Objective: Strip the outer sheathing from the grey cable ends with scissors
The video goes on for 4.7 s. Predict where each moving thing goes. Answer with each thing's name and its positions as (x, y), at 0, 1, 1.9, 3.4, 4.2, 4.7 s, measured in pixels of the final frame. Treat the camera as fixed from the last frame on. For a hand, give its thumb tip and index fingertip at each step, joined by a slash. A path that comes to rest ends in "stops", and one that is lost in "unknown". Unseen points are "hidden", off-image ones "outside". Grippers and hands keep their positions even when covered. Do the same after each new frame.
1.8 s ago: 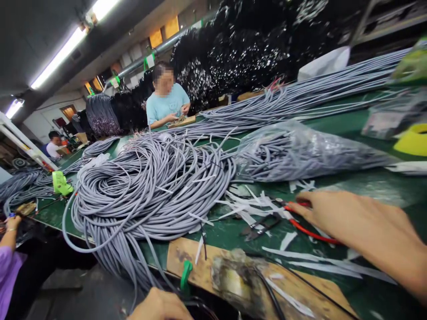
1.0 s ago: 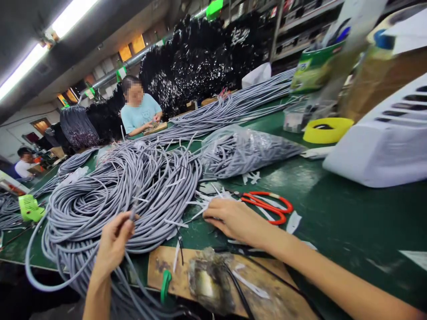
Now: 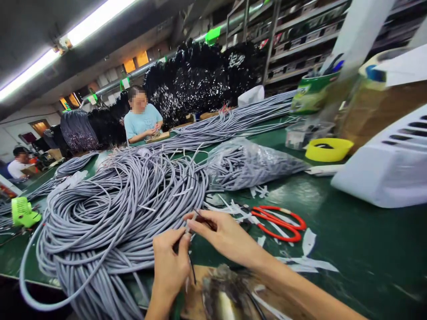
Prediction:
thin black pick tool: (206, 221) (205, 242) (206, 242) (208, 243) (204, 243) hidden
left hand: (185, 233)/(193, 236) (178, 236)/(185, 229) (180, 237)/(187, 231) (184, 237)/(188, 237) stops
right hand: (189, 214)/(193, 228) (187, 231)/(187, 245) (187, 231)/(192, 250) (191, 228)/(193, 246) (187, 229)/(186, 242) (191, 235)/(188, 242)

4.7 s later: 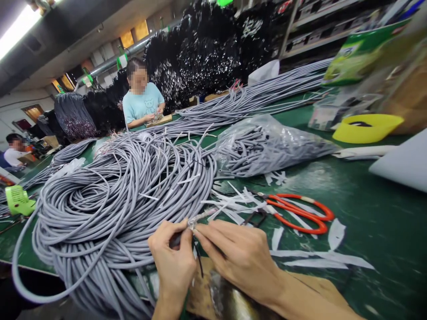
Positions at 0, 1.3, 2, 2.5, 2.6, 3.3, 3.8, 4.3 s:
grey cable: (190, 223) (186, 219) (179, 221) (173, 217) (166, 209) (172, 213) (181, 230) (184, 223)
thin black pick tool: hidden (215, 231) (211, 231) (206, 225) (205, 224) (200, 217) hidden hidden
left hand: (187, 228)/(195, 228) (182, 222)/(193, 227) (182, 216)/(175, 237) (178, 213)/(180, 223) (172, 210)/(174, 219) (177, 213)/(175, 210) (173, 212)/(174, 215) (184, 223)/(186, 224)
right hand: (202, 229)/(196, 236) (195, 217)/(193, 229) (192, 216)/(188, 224) (193, 253)/(190, 268) (190, 271)/(193, 285) (183, 214)/(187, 223) (204, 200)/(206, 206) (205, 221)/(201, 231)

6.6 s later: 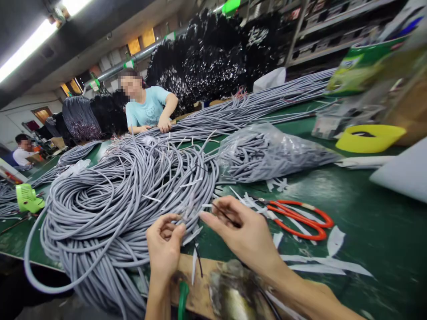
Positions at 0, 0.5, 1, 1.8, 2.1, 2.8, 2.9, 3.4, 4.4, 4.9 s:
grey cable: (181, 222) (183, 223) (171, 218) (178, 227) (175, 230) (171, 225) (176, 223) (174, 245) (203, 225) (211, 238)
thin black pick tool: (225, 214) (210, 217) (203, 238) (201, 234) (209, 225) (255, 214) (222, 231) (215, 242) (243, 219) (249, 220)
left hand: (187, 223)/(182, 219) (187, 227)/(182, 220) (175, 214)/(173, 212) (173, 216)/(176, 229) (156, 213)/(162, 218) (169, 226)/(157, 217) (173, 228)/(172, 219) (153, 233)/(153, 238) (203, 228)/(216, 230) (212, 233)/(226, 236)
right hand: (198, 218)/(206, 222) (180, 223)/(188, 227) (181, 232)/(186, 241) (179, 225)/(189, 239) (184, 218)/(191, 231) (220, 198)/(224, 209) (201, 218)/(195, 218) (201, 218)/(194, 227) (210, 211)/(202, 220) (212, 211)/(236, 233)

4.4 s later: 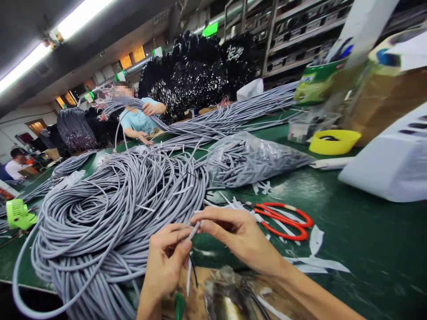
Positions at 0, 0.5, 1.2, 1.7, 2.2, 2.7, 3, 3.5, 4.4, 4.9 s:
grey cable: (192, 234) (199, 247) (196, 247) (194, 239) (178, 231) (190, 233) (205, 255) (198, 251) (181, 231) (181, 232)
thin black pick tool: (225, 227) (231, 227) (224, 224) (231, 243) (231, 235) (229, 240) hidden hidden (232, 221) (209, 251)
left hand: (193, 237)/(205, 239) (201, 242)/(215, 244) (197, 243)/(208, 240) (195, 235)/(205, 239) (184, 227)/(192, 222) (191, 232)/(196, 224) (203, 243)/(211, 237) (198, 241)/(207, 242) (182, 235)/(187, 225) (181, 235)/(179, 217)
right hand: (196, 220)/(190, 229) (197, 220)/(222, 240) (197, 218)/(221, 246) (207, 224)/(213, 243) (203, 220)/(210, 241) (203, 225)/(214, 251) (241, 194)/(237, 213) (199, 231)/(211, 243) (208, 217)/(212, 230) (187, 237)/(183, 233)

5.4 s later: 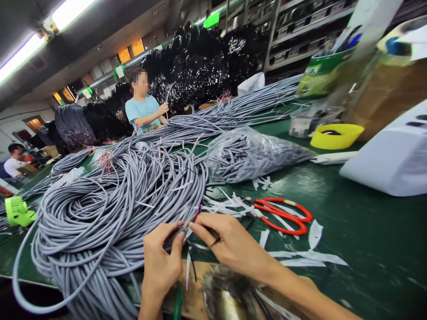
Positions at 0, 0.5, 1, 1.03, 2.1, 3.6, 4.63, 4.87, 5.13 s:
grey cable: (185, 228) (174, 220) (170, 224) (169, 224) (162, 226) (181, 229) (176, 239) (173, 232) (174, 235)
thin black pick tool: (213, 240) (204, 235) (215, 247) stops
small black snips: (246, 221) (237, 229) (232, 232) (232, 231) (180, 227) (200, 225) (207, 211) (223, 211) (223, 211)
left hand: (181, 232)/(185, 223) (175, 225)/(177, 220) (171, 221)/(177, 232) (171, 221)/(177, 235) (164, 225)/(168, 229) (182, 226)/(187, 247) (175, 226)/(172, 232) (176, 231)/(172, 221) (178, 232)/(178, 227)
right hand: (189, 221)/(200, 242) (191, 236)/(193, 242) (246, 227)/(229, 231) (245, 226)/(227, 230) (175, 227)/(176, 223) (181, 216)/(198, 234) (196, 214)/(195, 212) (203, 226)/(202, 224) unknown

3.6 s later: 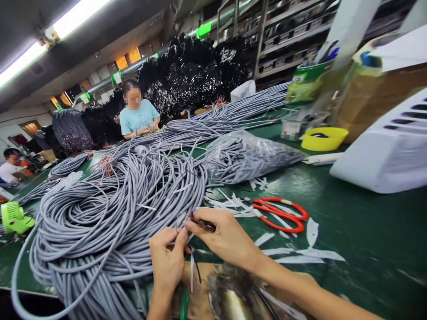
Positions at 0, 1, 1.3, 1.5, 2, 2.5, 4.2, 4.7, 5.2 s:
red-handled scissors: (276, 213) (276, 213) (276, 213) (270, 209) (260, 201) (228, 233) (227, 229) (242, 226) (254, 223)
grey cable: (185, 230) (180, 240) (176, 234) (177, 237) (173, 236) (175, 237) (183, 247) hidden hidden
small black snips: (204, 226) (208, 213) (224, 213) stops
left hand: (186, 227)/(191, 248) (179, 227)/(176, 234) (179, 233)/(175, 222) (181, 234)/(181, 229) (172, 237)/(180, 232) (174, 237)/(184, 234) (181, 246)/(192, 245) outside outside
right hand: (185, 217)/(202, 235) (199, 215)/(197, 213) (206, 227)/(205, 225) unknown

